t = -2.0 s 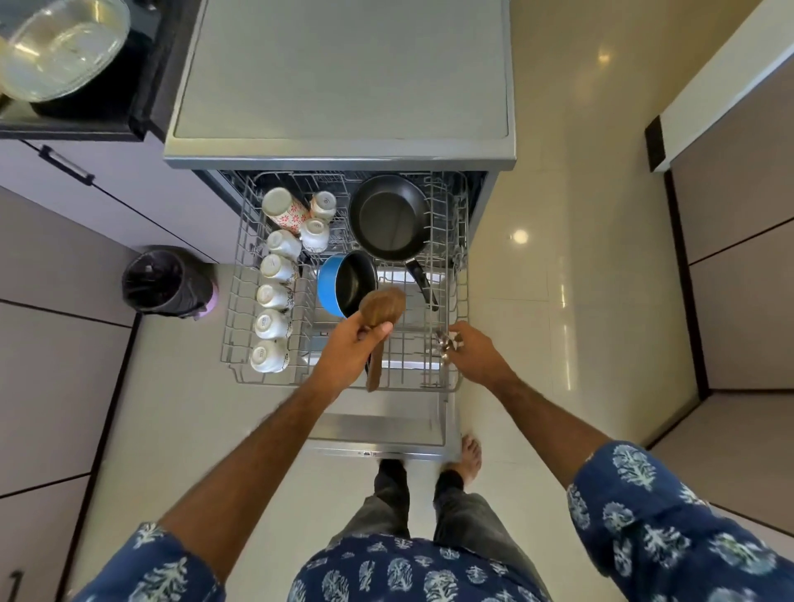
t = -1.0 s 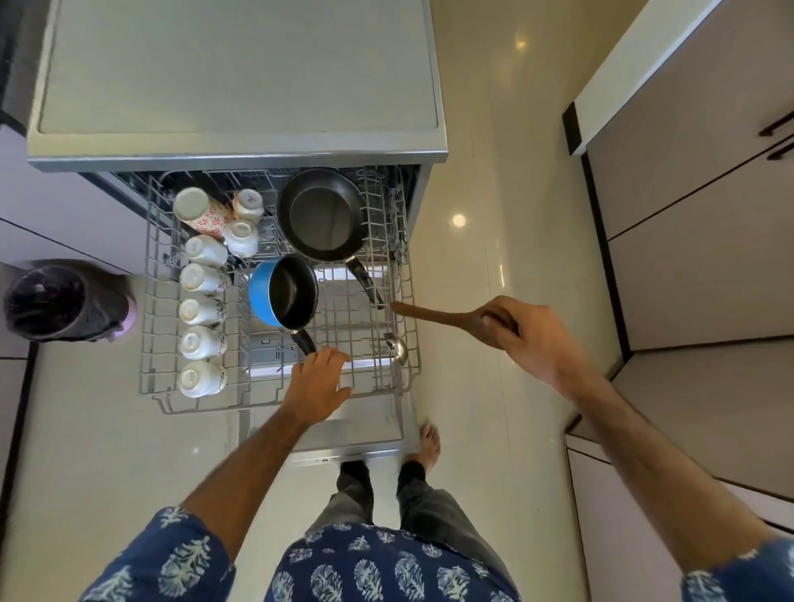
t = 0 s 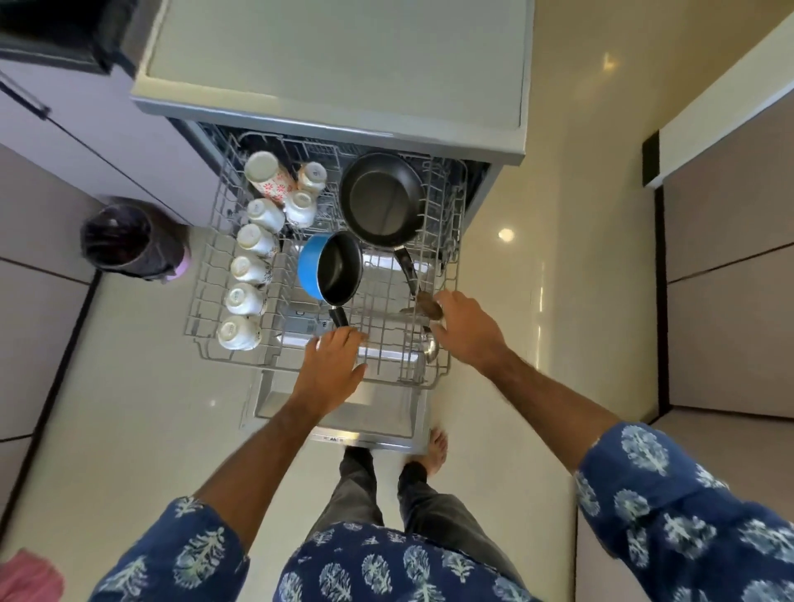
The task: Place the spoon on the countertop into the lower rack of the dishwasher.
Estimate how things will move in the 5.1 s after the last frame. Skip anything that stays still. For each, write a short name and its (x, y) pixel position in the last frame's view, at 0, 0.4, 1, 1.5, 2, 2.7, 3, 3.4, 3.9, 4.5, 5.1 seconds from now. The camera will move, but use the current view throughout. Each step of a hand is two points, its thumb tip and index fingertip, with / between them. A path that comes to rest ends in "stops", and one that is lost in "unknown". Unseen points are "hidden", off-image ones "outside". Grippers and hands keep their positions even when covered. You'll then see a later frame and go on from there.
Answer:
small steel ladle: hidden outside outside outside outside outside outside outside (120, 157) (259, 403) (441, 309)
left hand: (365, 366)/(364, 337) (265, 371)/(244, 318) outside outside outside outside outside outside (83, 124)/(89, 104) (222, 314)/(244, 303) (297, 342)/(311, 324)
right hand: (434, 322)/(438, 304) (308, 357)/(300, 292) outside outside outside outside outside outside (99, 182)/(115, 138) (251, 413)/(259, 402) (436, 322)/(457, 294)

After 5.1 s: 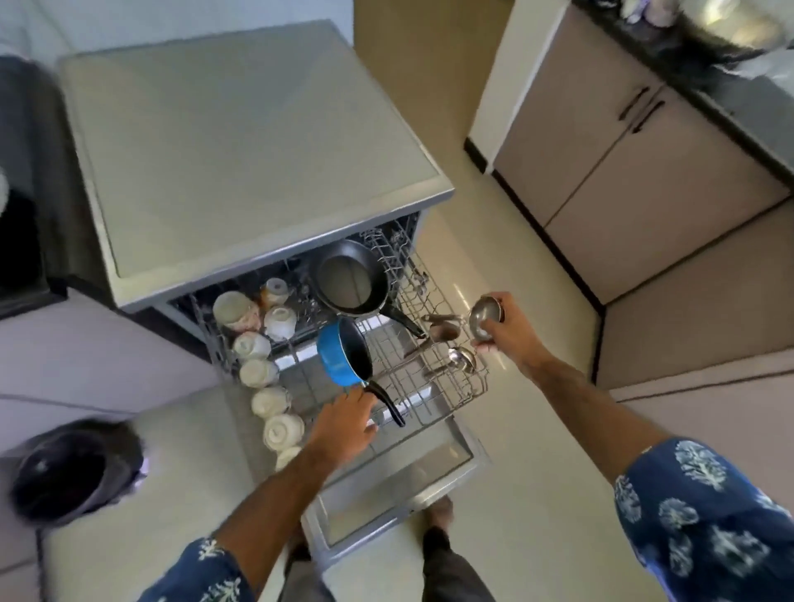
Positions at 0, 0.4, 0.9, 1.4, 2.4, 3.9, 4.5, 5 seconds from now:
small steel ladle: (479, 319) (460, 300) (452, 283) (425, 297) (427, 309) hidden hidden hidden
upper dishwasher rack: (341, 354) (341, 354) (341, 354) (341, 354) (343, 340) (296, 249) stops
left hand: (377, 424)/(375, 402) (396, 453)/(396, 436) (388, 450)/(391, 440) (388, 447)/(387, 442) (320, 480)/(327, 478) (282, 309)/(277, 296) (288, 331)/(284, 317) (312, 322)/(309, 311)
right hand: (484, 329)/(484, 301) (461, 305)/(454, 289) (447, 277)/(448, 275) (421, 304)/(420, 291) (431, 410)/(423, 427) (350, 277)/(344, 276) (348, 297)/(344, 295) (331, 316)/(326, 302)

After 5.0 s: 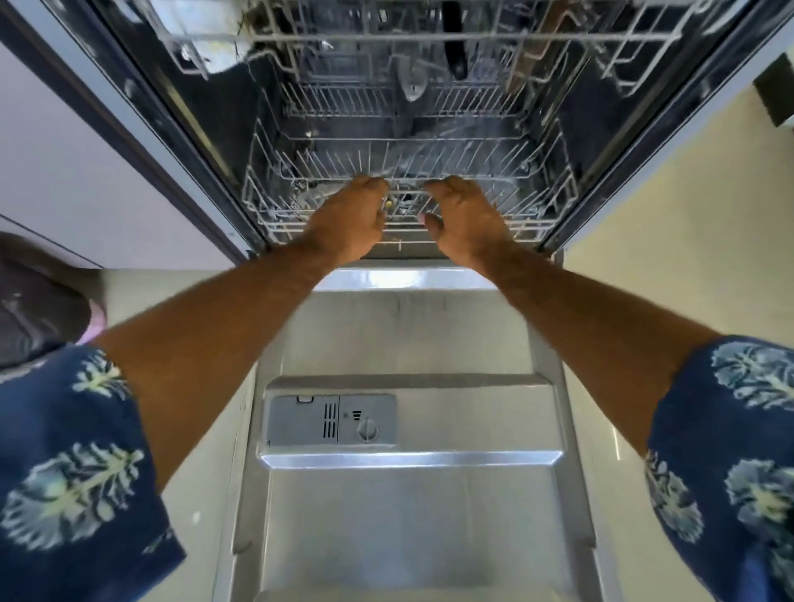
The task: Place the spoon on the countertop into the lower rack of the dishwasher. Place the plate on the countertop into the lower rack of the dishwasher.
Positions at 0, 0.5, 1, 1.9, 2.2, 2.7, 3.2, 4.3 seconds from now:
lower dishwasher rack: (409, 174) (409, 222) (410, 296) (412, 339) stops
left hand: (382, 209)/(386, 187) (377, 303)/(386, 306) (375, 481)/(385, 485) outside/(372, 546) unknown
right hand: (425, 212)/(428, 182) (431, 305)/(428, 309) (439, 487)/(438, 489) outside/(471, 513) unknown

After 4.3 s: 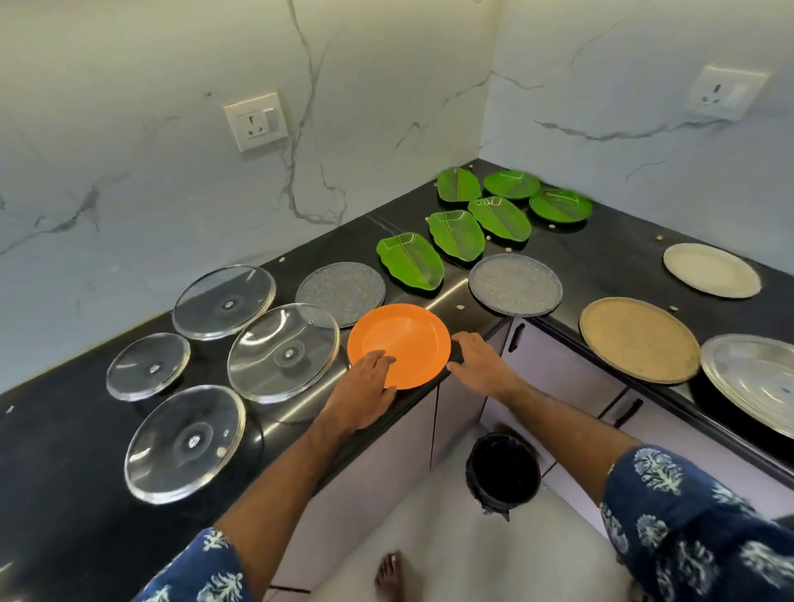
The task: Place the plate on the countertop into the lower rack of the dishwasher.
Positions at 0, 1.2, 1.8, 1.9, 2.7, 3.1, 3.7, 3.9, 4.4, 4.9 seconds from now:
orange plate: (398, 345) (456, 331) (635, 573) outside outside outside outside outside outside outside
left hand: (395, 386)/(392, 356) (438, 300)/(425, 288) (677, 540)/(680, 540) (732, 600)/outside outside outside outside outside outside outside
right hand: (450, 366)/(454, 341) (495, 320)/(497, 315) outside/(689, 583) outside outside outside outside outside outside outside

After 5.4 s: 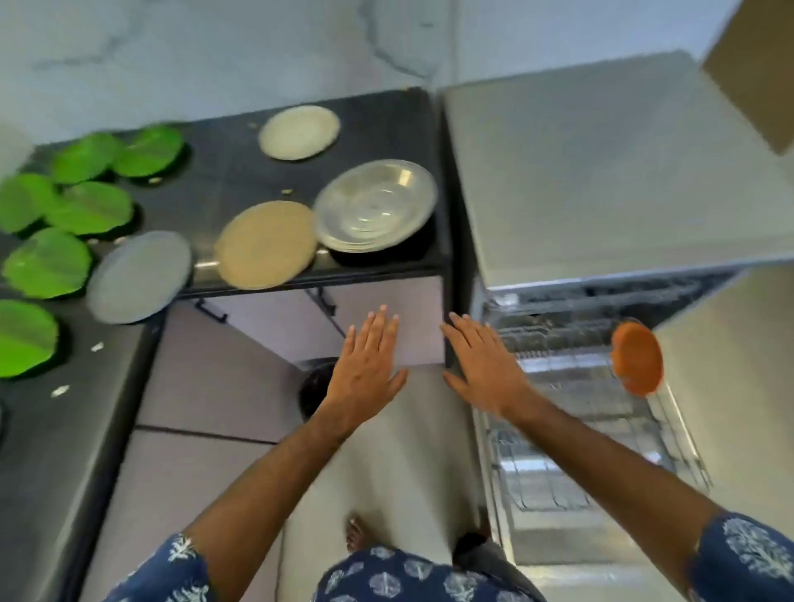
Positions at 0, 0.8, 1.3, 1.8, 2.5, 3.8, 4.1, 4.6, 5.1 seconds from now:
tan speckled plate: (267, 245) (267, 245) (267, 281) (328, 341) (594, 430) (621, 355) (635, 356) stops
left hand: (402, 369)/(390, 318) (214, 311)/(205, 277) (187, 308)/(182, 277) (273, 303)/(282, 287) (600, 378)/(618, 367) (577, 378)/(587, 347) (586, 388)/(595, 353) (503, 389)/(495, 348) (206, 334)/(209, 298)
right hand: (444, 374)/(445, 324) (272, 271)/(292, 286) (285, 309)/(290, 291) (343, 394)/(338, 372) (623, 444)/(616, 434) (648, 371)/(669, 352) (655, 397)/(661, 375) (509, 389)/(524, 357) (270, 321)/(270, 300)

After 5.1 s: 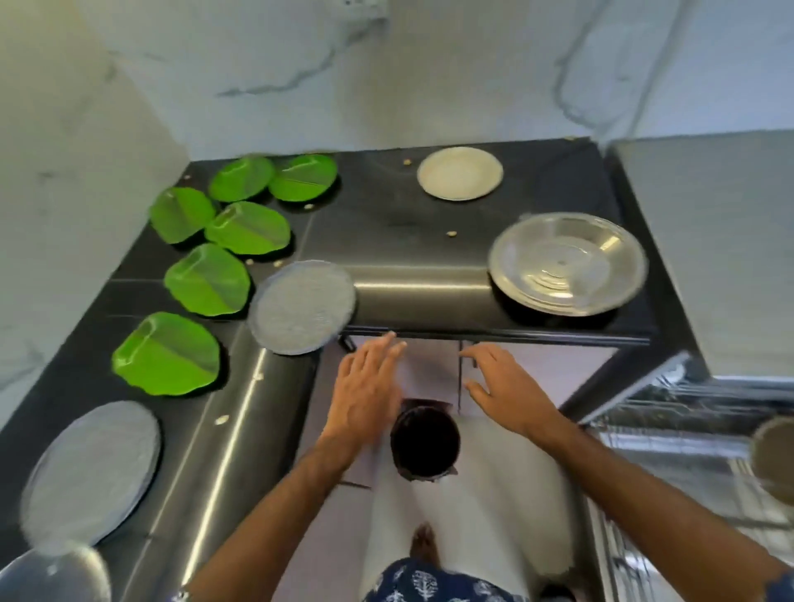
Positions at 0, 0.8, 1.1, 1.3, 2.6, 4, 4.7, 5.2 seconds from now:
grey speckled plate: (301, 307) (407, 385) (582, 464) (751, 542) (779, 451) outside stops
large steel plate: (567, 263) (567, 263) (567, 263) (567, 263) (567, 263) (567, 263) (571, 264) (680, 316)
left hand: (392, 387)/(397, 347) (435, 416)/(425, 417) (560, 468)/(554, 464) (677, 496)/(684, 491) (695, 483)/(705, 440) (544, 465)/(527, 405) (530, 339)/(512, 292) (628, 303)/(636, 283)
right hand: (466, 383)/(462, 358) (445, 353)/(437, 358) (624, 451)/(617, 428) outside/(786, 509) outside (613, 439)/(623, 393) (608, 291)/(614, 275) (754, 389)/(752, 362)

